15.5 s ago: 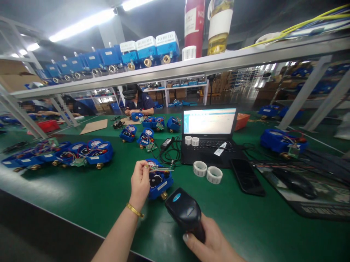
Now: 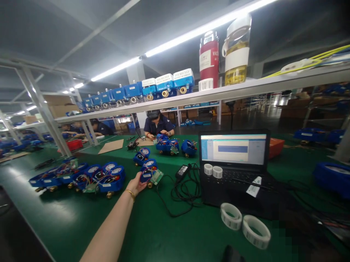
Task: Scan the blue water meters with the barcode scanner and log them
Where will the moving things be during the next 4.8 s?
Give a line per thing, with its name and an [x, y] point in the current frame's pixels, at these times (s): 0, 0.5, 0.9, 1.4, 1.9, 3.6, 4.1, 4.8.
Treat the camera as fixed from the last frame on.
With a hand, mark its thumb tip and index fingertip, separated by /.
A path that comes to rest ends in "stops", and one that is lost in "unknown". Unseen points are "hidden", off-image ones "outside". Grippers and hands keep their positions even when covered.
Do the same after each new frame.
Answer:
blue water meter with green circuit board: [150, 173] [136, 234] outside outside [173, 253] hidden [169, 245] outside
black handheld barcode scanner: [232, 255] [232, 255] [232, 255] [232, 255] [232, 255] [232, 255] [232, 255] outside
left hand: [142, 171]/[145, 176] [123, 239]/[130, 246] outside outside outside/[212, 249] unknown

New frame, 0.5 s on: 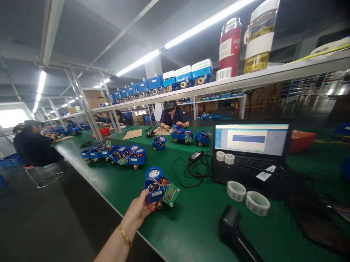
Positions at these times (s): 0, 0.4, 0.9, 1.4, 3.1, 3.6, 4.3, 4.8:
blue water meter with green circuit board: [157, 188] [179, 211] [193, 208] [185, 195] hidden [181, 196] [185, 203] [183, 204]
black handheld barcode scanner: [236, 234] [236, 234] [236, 234] [236, 234] [236, 234] [236, 234] [241, 237] [228, 258]
left hand: [149, 189]/[154, 194] [170, 217]/[174, 220] [182, 216]/[185, 193] [201, 226]/[213, 198] unknown

